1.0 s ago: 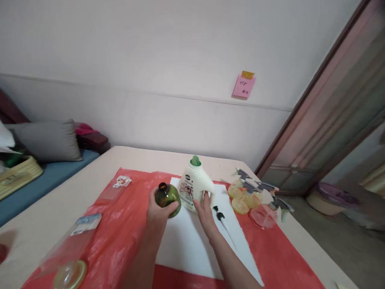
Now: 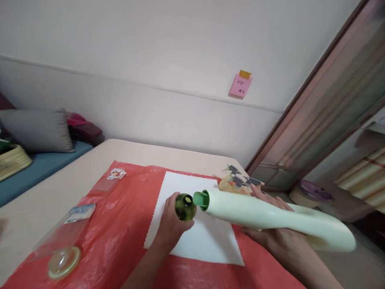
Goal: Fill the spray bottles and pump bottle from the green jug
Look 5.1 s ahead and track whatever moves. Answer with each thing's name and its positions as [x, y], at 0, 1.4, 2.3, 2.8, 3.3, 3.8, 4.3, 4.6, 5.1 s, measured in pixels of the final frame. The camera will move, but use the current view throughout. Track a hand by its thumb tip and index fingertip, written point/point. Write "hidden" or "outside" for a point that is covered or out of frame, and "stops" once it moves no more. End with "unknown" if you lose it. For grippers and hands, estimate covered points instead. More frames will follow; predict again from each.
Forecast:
round dark green bottle: [185, 207] [188, 247] [187, 249] stops
pale green detergent jug: [271, 217] [318, 277] [316, 274] [316, 273] [315, 273] [313, 272] [311, 269] stops
left hand: [190, 223]/[181, 195] [185, 275]/[188, 228] [183, 276]/[188, 230] [183, 277]/[188, 232] [183, 278]/[188, 233] [183, 278]/[187, 233] stops
right hand: [242, 219]/[252, 187] [266, 253]/[256, 221] [264, 252]/[251, 223] [264, 252]/[250, 223] [265, 251]/[251, 221] [264, 251]/[250, 221] [261, 249]/[248, 220] [262, 250]/[249, 221] [263, 247]/[249, 223]

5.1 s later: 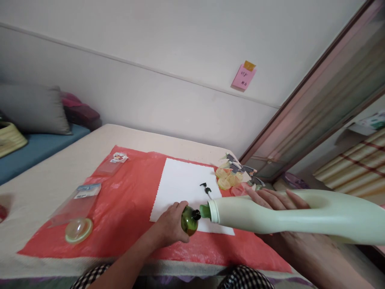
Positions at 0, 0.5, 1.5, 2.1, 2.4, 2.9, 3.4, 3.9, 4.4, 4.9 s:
round dark green bottle: [189, 221] [189, 221] [190, 221] [189, 220] [189, 219] [187, 218] [186, 217] [186, 213] [184, 205] [171, 179]
pale green detergent jug: [296, 215] [296, 215] [292, 211] [291, 205] [292, 203] [293, 198] [290, 194] [279, 183] [265, 168] [207, 160]
left hand: [186, 241]/[189, 209] [185, 240]/[189, 209] [186, 241]/[189, 210] [186, 241]/[188, 207] [186, 240]/[189, 209] [185, 240]/[187, 212] [183, 238]/[185, 208] [184, 236]/[185, 205] [182, 222]/[183, 197] [176, 189]/[166, 171]
right hand: [257, 212]/[247, 194] [258, 212]/[247, 193] [256, 210]/[244, 192] [255, 206]/[239, 188] [255, 204]/[237, 187] [256, 203]/[234, 183] [246, 195]/[227, 179] [242, 191]/[218, 177] [235, 179]/[218, 166] [202, 167]/[204, 148]

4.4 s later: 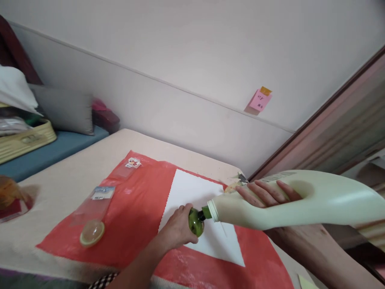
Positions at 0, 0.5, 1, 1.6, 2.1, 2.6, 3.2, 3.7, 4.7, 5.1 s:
round dark green bottle: [196, 222] [184, 193] [186, 195] [187, 197] [204, 217] [200, 214] stops
black pump head with tube: [215, 207] [215, 207] [215, 207] [215, 204] [243, 193] [212, 203] stops
pale green detergent jug: [292, 201] [222, 179] [195, 167] stops
left hand: [193, 241]/[195, 213] [188, 203]/[180, 183] unknown
right hand: [256, 205]/[239, 190] [216, 185]/[219, 165] [193, 166]/[196, 165] [217, 202]/[218, 206] [251, 193]/[251, 190] [216, 206]/[214, 201] [211, 209]/[211, 201] [207, 206]/[211, 203] [208, 205]/[216, 190] [210, 206]/[216, 189]

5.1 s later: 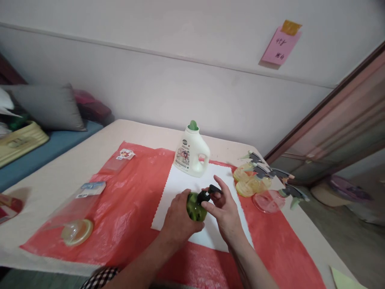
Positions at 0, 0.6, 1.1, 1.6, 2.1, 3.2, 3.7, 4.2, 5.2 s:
round dark green bottle: [196, 207] [197, 208] [199, 211] [197, 209] [197, 209] [198, 213] [196, 210] [195, 214] [216, 238]
black pump head with tube: [207, 194] [206, 195] [208, 196] [207, 193] [206, 194] [207, 195] [206, 194] [205, 194] [234, 208]
left hand: [200, 223]/[190, 190] [202, 225]/[190, 191] [203, 228]/[192, 193] [202, 226]/[191, 192] [202, 225]/[191, 192] [202, 230]/[198, 195] [199, 221]/[191, 192] [201, 221]/[193, 194] [211, 250]/[206, 204]
right hand: [203, 201]/[214, 177] [204, 203]/[211, 178] [202, 201]/[209, 181] [203, 201]/[208, 181] [204, 201]/[211, 176] [202, 203]/[198, 194] [198, 205]/[197, 191] [194, 202]/[206, 200] [240, 235]/[222, 215]

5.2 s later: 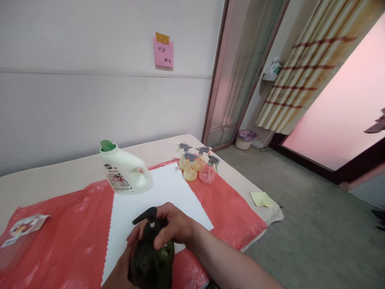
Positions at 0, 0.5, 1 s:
round dark green bottle: [152, 261] [147, 247] [148, 225]
black pump head with tube: [150, 222] [143, 206] [154, 197]
left hand: [155, 276]/[151, 222] [152, 248]/[143, 221] [151, 236]/[129, 217]
right hand: [153, 251]/[141, 238] [140, 222]/[136, 217] [147, 209]/[151, 206]

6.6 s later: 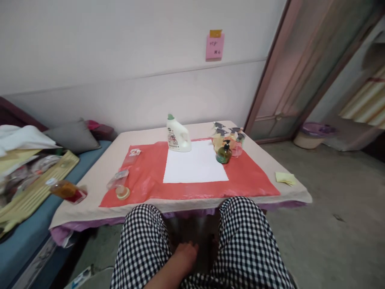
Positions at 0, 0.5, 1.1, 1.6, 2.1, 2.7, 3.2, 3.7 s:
pale green detergent jug: [177, 136] [177, 136] [177, 136] [177, 136] [177, 136] [177, 136] [177, 137] [179, 144]
left hand: [197, 263]/[196, 252] [194, 250]/[198, 235] [193, 164]/[191, 172] [193, 159]/[182, 147] [190, 159]/[180, 146] [172, 145]/[167, 144] [162, 144]/[160, 146] [179, 145]/[178, 152]

